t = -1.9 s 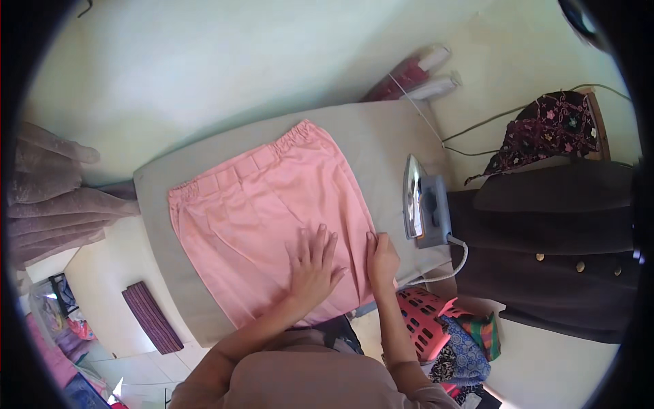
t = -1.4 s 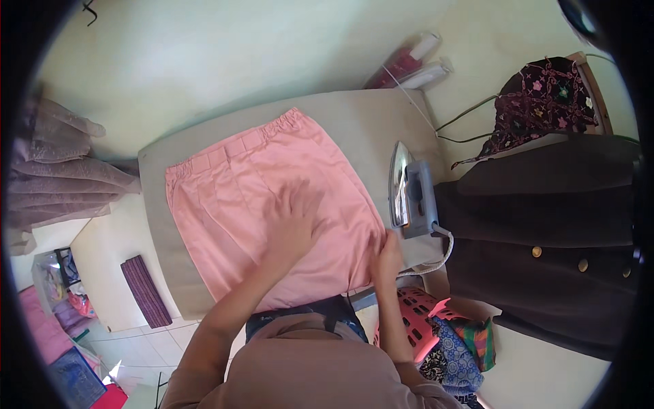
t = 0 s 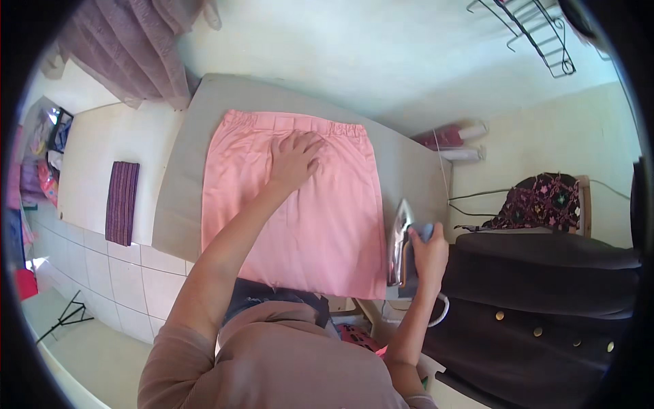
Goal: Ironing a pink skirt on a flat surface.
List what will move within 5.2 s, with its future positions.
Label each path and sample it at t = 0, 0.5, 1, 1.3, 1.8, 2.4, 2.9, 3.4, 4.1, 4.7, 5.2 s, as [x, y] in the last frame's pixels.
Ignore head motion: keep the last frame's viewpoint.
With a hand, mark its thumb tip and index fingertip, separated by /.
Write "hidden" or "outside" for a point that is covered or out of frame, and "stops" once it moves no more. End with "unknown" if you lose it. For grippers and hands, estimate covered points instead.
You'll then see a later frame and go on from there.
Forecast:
steel and blue-grey clothes iron: [407, 245] [343, 197] [347, 239] [350, 217] [370, 204] [376, 205] [359, 284] [348, 232] [327, 217] [321, 189] [307, 204]
left hand: [316, 161]/[319, 141] [321, 138]/[331, 136] [336, 140]/[347, 135] [342, 138]/[351, 135] [345, 143]/[359, 136] [344, 138]/[357, 135] [342, 138]/[357, 134] [320, 142]/[337, 134] [307, 135]/[319, 132] [309, 132]/[316, 129] [308, 127]/[315, 126]
right hand: [412, 230]/[429, 233] [341, 183]/[360, 189] [347, 226]/[366, 235] [351, 204]/[370, 213] [371, 188]/[389, 200] [378, 189]/[393, 199] [357, 277]/[375, 281] [349, 223]/[367, 228] [324, 202]/[345, 208] [318, 174]/[331, 169] [306, 193]/[318, 185]

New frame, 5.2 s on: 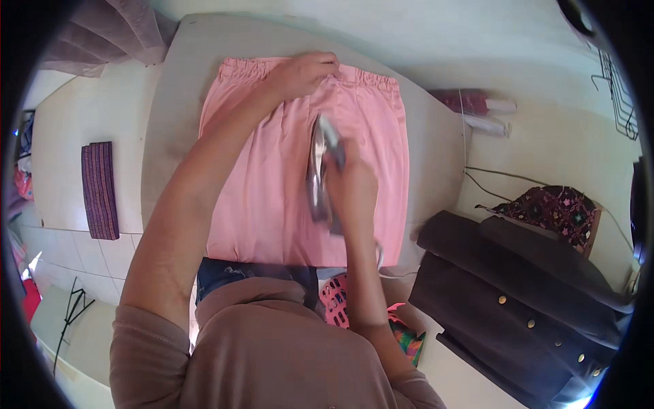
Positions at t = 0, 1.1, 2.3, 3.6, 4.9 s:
steel and blue-grey clothes iron: [326, 171] [354, 244] [397, 158] [368, 166] [325, 213]
left hand: [327, 77]/[337, 76] [346, 90]/[360, 83] [362, 91]/[380, 86] [337, 88]/[363, 79] [283, 92]/[303, 80]
right hand: [330, 162]/[343, 153] [356, 239]/[368, 230] [403, 144]/[415, 142] [373, 158]/[384, 149] [328, 201]/[345, 195]

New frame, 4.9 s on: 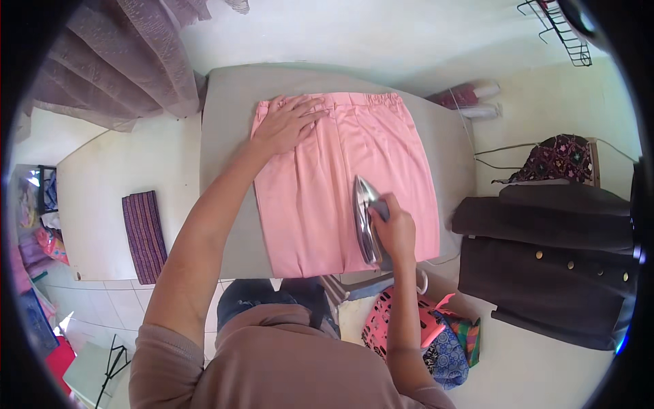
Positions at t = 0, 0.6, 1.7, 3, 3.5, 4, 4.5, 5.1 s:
steel and blue-grey clothes iron: [370, 220] [373, 242] [319, 166] [309, 241] [278, 176] [275, 165] [302, 217] [319, 254]
left hand: [310, 127]/[324, 114] [308, 127]/[323, 115] [297, 115]/[317, 111] [273, 106]/[276, 92] [271, 102]/[275, 96] [272, 99]/[275, 95] [268, 109]/[291, 106] [293, 120]/[294, 108]
right hand: [371, 209]/[383, 201] [375, 231]/[386, 222] [323, 143]/[340, 137] [310, 237]/[324, 226] [278, 160]/[291, 151] [273, 148]/[287, 137] [306, 205]/[320, 195] [319, 249]/[335, 238]

